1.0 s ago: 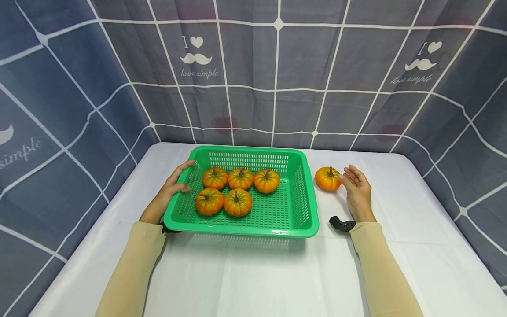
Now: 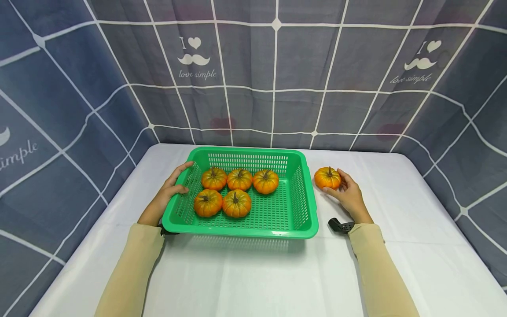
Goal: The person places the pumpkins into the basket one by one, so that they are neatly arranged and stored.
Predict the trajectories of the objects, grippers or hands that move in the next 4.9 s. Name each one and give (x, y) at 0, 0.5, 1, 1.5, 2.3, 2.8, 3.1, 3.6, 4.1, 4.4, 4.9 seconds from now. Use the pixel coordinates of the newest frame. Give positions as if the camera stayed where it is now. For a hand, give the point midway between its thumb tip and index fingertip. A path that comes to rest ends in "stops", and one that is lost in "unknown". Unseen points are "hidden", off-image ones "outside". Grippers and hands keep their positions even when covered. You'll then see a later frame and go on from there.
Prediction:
small orange pumpkin: (327, 179) (328, 178) (328, 173) (329, 170) (317, 171) (301, 181) (295, 186) (281, 198) (276, 205) (271, 208) (264, 207)
right hand: (332, 179) (333, 178) (334, 174) (334, 169) (323, 170) (307, 181) (300, 186) (287, 195) (279, 203) (276, 205) (270, 207)

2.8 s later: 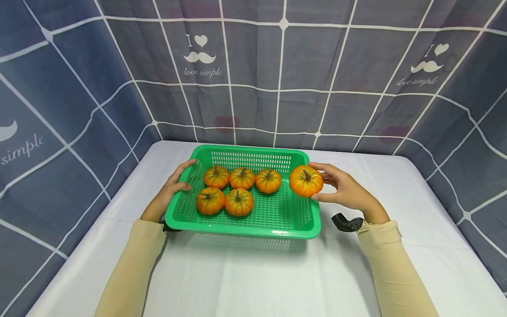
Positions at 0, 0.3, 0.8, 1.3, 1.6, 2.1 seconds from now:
small orange pumpkin: (306, 181) (299, 186) (286, 197) (281, 204) (275, 207) (269, 207)
right hand: (310, 182) (302, 187) (290, 195) (282, 203) (278, 205) (272, 206)

